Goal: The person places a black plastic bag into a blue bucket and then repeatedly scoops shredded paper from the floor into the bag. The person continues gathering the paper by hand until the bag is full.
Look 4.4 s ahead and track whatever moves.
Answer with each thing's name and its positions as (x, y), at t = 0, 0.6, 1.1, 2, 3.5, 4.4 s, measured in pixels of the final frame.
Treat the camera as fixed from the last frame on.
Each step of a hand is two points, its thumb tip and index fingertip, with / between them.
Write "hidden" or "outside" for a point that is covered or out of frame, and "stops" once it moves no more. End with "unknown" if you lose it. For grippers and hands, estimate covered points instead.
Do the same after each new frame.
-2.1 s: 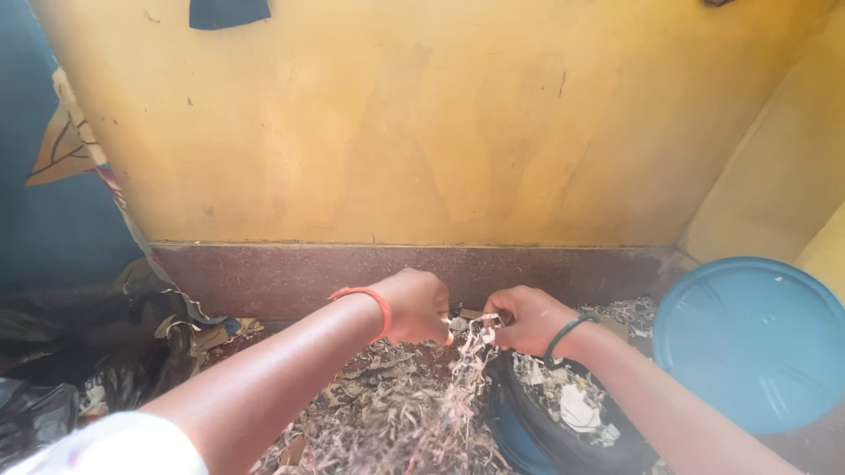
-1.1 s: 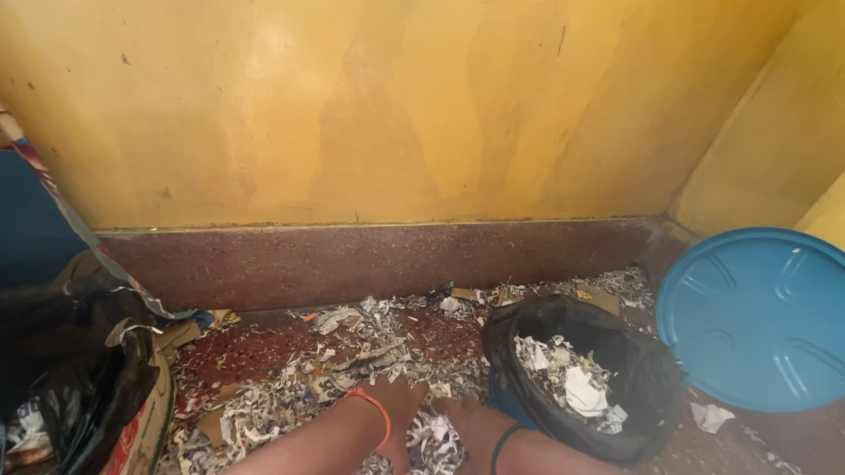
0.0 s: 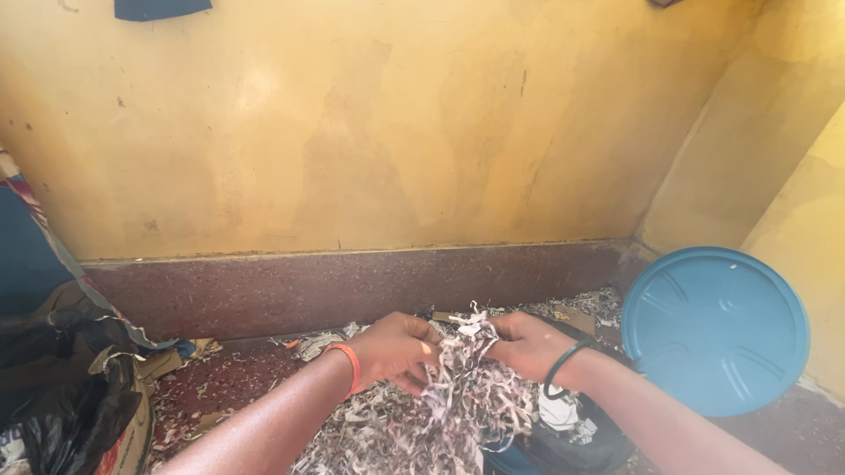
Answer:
clump of shredded paper: (465, 383) (475, 381) (486, 323) (572, 265) (536, 397) (564, 396)
left hand: (435, 359)/(439, 353) (468, 336)/(453, 307) (457, 395)/(428, 349) (545, 283)/(537, 271) (525, 391)/(507, 385) (537, 419)/(532, 379)
right hand: (485, 351)/(467, 350) (484, 352)/(478, 340) (517, 282)/(520, 288) (595, 274)/(601, 252) (544, 456)/(550, 451) (574, 401)/(562, 369)

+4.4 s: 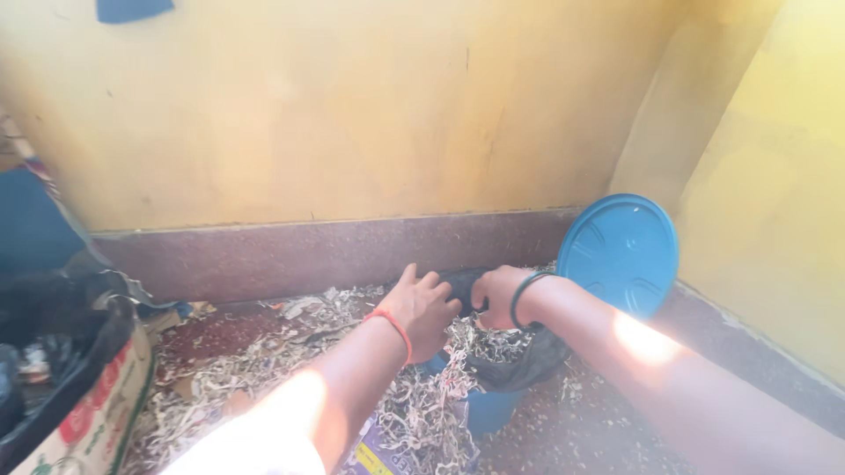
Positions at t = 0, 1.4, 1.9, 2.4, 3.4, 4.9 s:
purple and yellow wrapper with paper shreds: (376, 451) (376, 451) (368, 453) (365, 461) (405, 333) (499, 336)
left hand: (445, 340)/(447, 310) (360, 455)/(371, 429) (342, 442)/(355, 416) (356, 450)/(345, 429) (360, 338)/(390, 333) (477, 324)/(475, 309)
right hand: (481, 327)/(479, 305) (437, 431)/(419, 389) outside/(424, 405) (421, 456)/(411, 423) (401, 358)/(406, 354) (482, 387)/(486, 392)

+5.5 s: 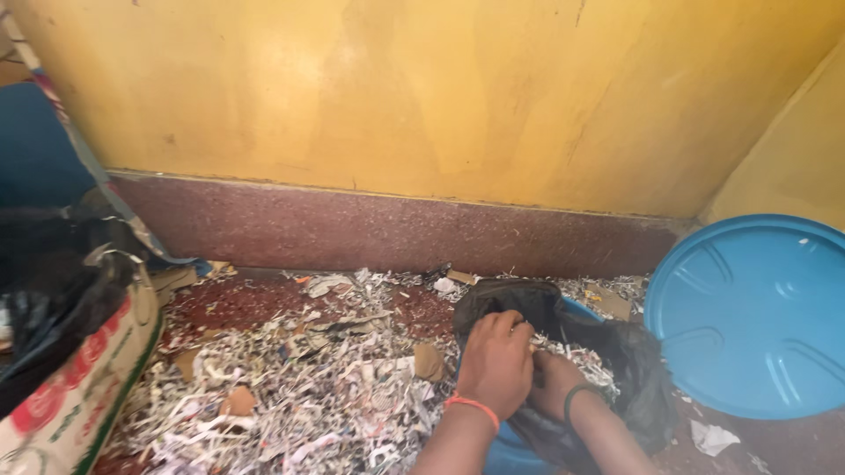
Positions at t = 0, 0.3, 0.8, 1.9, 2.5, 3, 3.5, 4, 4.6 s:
purple and yellow wrapper with paper shreds: (568, 359) (539, 353) (564, 359) (564, 359) (564, 359) (564, 359) (564, 359) (564, 359) hidden
bunch of crumpled white and pink paper scraps: hidden hidden outside (372, 384) (378, 380) (363, 381) (390, 398) (434, 384) (504, 330)
left hand: (530, 350)/(529, 333) (414, 382)/(416, 348) (317, 443)/(303, 389) outside outside/(319, 450) (333, 410)/(326, 403) (378, 398)/(397, 431) (392, 417)/(385, 393) (442, 438)/(402, 350)
right hand: (523, 387)/(527, 367) (553, 384)/(557, 366) (408, 417)/(413, 380) (398, 384)/(406, 370) (417, 356)/(428, 348) (398, 398)/(398, 379) (390, 436)/(408, 390) (469, 405)/(466, 375) (538, 342)/(541, 303)

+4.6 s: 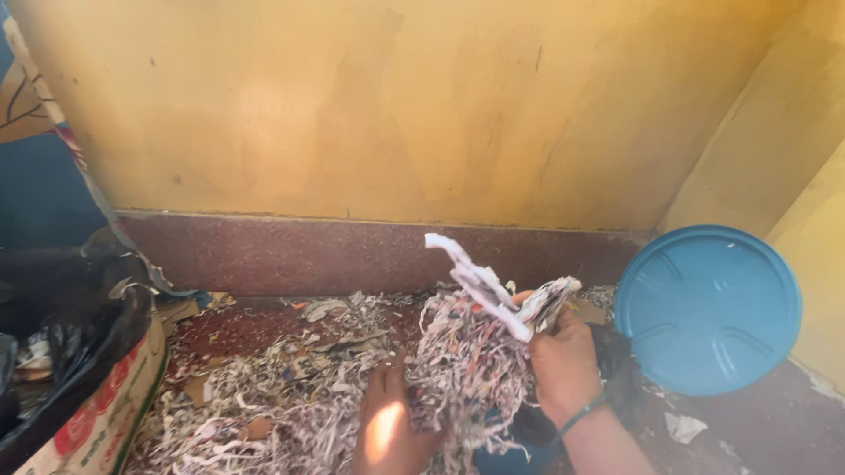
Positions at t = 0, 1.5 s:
bunch of crumpled white and pink paper scraps: (486, 323) (524, 355)
left hand: (440, 427)/(400, 353) (522, 386)/(497, 396)
right hand: (516, 335)/(516, 301) (521, 407)/(522, 394)

